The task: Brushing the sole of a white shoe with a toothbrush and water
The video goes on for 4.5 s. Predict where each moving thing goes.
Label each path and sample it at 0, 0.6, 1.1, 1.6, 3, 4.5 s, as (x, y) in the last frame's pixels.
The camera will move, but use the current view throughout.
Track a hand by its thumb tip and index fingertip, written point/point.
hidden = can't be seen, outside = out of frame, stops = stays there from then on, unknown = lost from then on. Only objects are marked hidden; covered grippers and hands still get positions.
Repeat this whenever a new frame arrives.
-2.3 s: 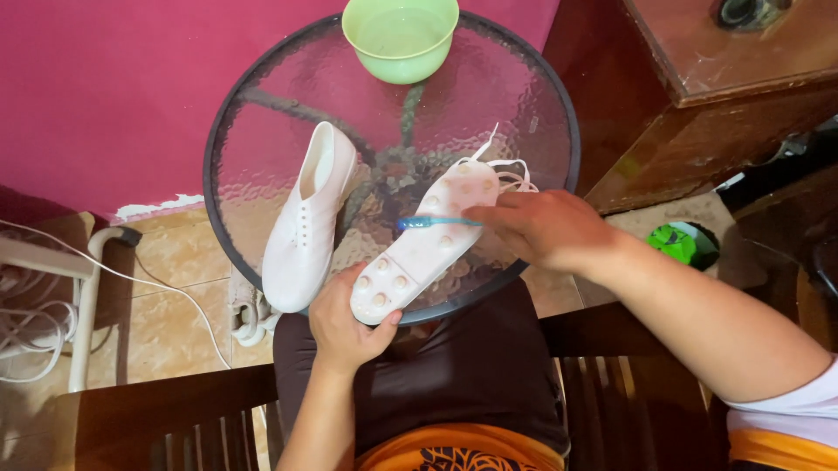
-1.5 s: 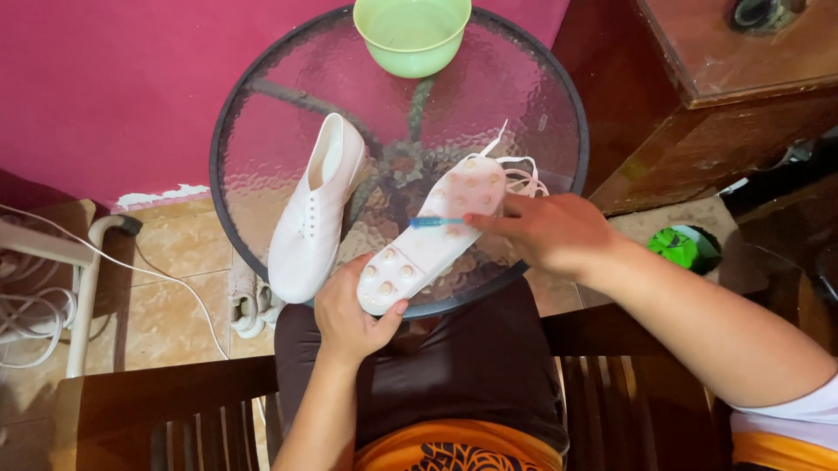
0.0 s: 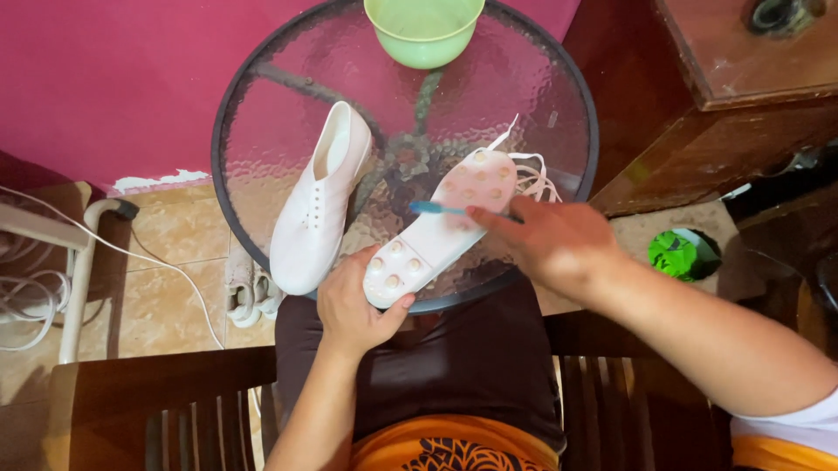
blue toothbrush: (471, 212) (475, 250) (515, 213) (498, 188) (498, 199) (484, 196)
right hand: (514, 237)/(477, 214) (526, 257)/(480, 248) (586, 237)/(527, 208) (538, 202)/(505, 192) (538, 204)/(512, 206) (526, 212)/(493, 200)

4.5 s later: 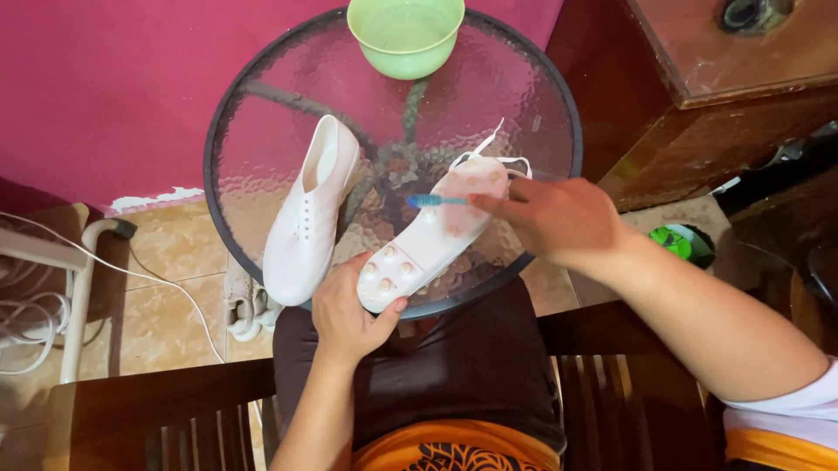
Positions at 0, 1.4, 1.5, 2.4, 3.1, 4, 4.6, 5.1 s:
blue toothbrush: (469, 200) (489, 200) (479, 204) (496, 196) (488, 207) (471, 198) (473, 216) (483, 217)
right hand: (511, 213)/(478, 203) (525, 206)/(493, 201) (517, 215)/(486, 206) (532, 207)/(505, 201) (527, 213)/(494, 209) (512, 211)/(482, 202) (513, 232)/(482, 216) (526, 234)/(498, 220)

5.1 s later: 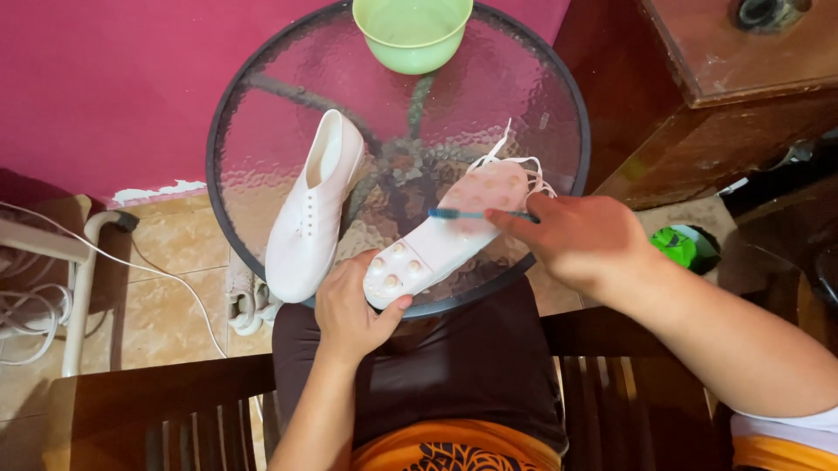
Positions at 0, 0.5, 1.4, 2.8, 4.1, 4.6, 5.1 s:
blue toothbrush: (490, 216) (489, 195) (490, 212) (496, 212) (507, 193) (487, 198) (496, 195)
right hand: (533, 234)/(505, 219) (533, 211)/(504, 201) (533, 224)/(501, 212) (542, 214)/(512, 212) (560, 210)/(525, 199) (527, 218)/(500, 202) (533, 212)/(505, 200)

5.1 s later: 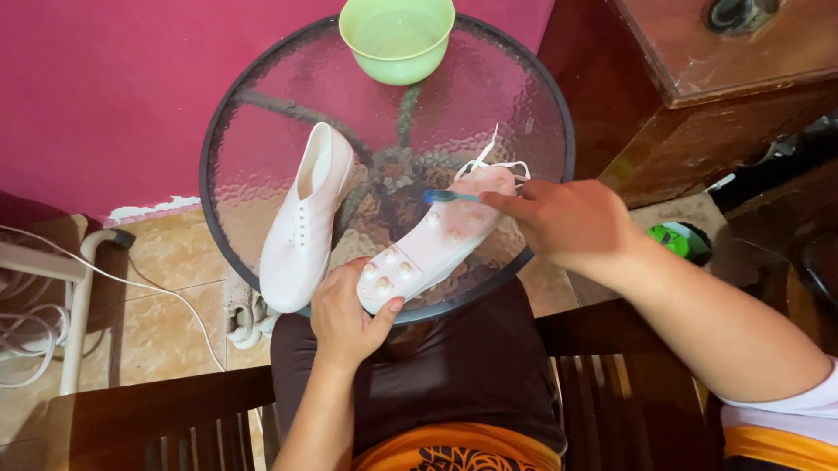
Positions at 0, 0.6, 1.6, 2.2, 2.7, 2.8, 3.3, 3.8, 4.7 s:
right hand: (519, 214)/(492, 204) (528, 210)/(501, 199) (517, 218)/(490, 210) (511, 218)/(483, 208) (518, 215)/(495, 208) (506, 213)/(479, 205) (510, 219)/(478, 217) (512, 217)/(482, 205) (515, 219)/(488, 205)

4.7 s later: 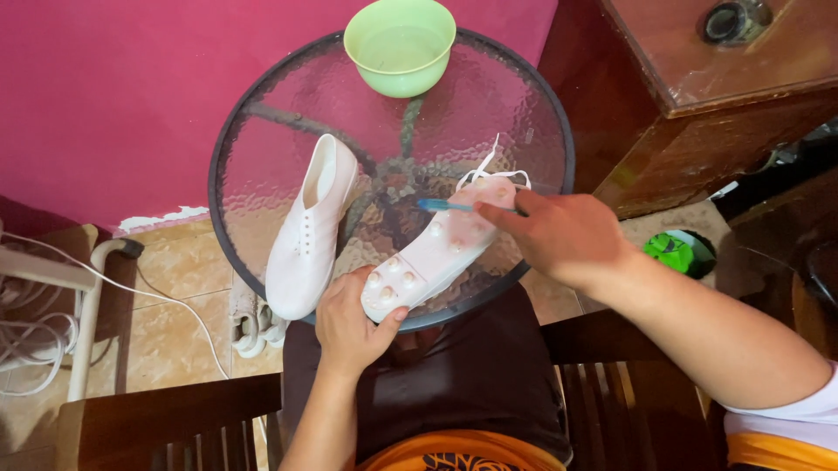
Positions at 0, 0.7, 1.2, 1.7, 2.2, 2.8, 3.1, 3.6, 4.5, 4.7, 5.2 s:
blue toothbrush: (477, 209) (469, 228) (489, 206) (478, 219) (474, 216) (470, 218) (470, 218) (474, 219) stops
right hand: (516, 227)/(489, 212) (507, 237)/(480, 230) (526, 218)/(500, 210) (512, 230)/(485, 226) (513, 227)/(490, 220) (510, 230)/(482, 222) (511, 234)/(481, 222) (512, 231)/(483, 223) (514, 233)/(488, 224) (514, 230)/(492, 221) (514, 233)/(486, 226)

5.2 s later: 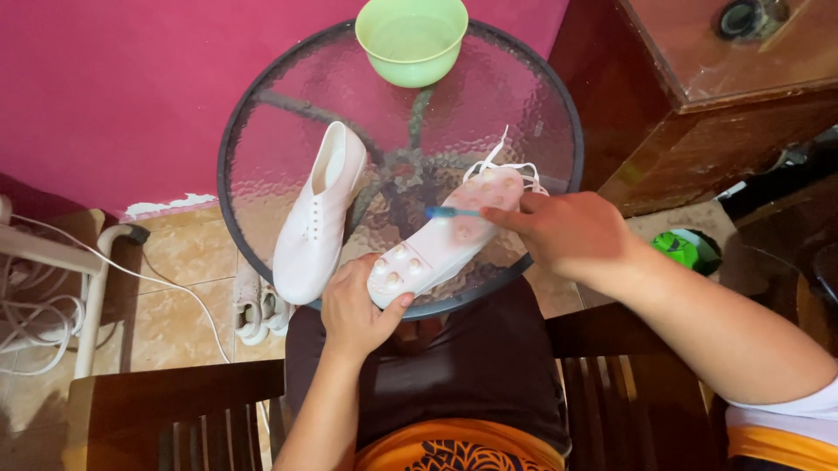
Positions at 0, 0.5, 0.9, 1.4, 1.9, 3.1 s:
blue toothbrush: (484, 213) (478, 211) (491, 198) (487, 198) (489, 193) (485, 212)
right hand: (521, 226)/(494, 218) (517, 221)/(489, 215) (535, 232)/(502, 203) (526, 223)/(499, 204) (527, 220)/(502, 199) (518, 234)/(500, 220)

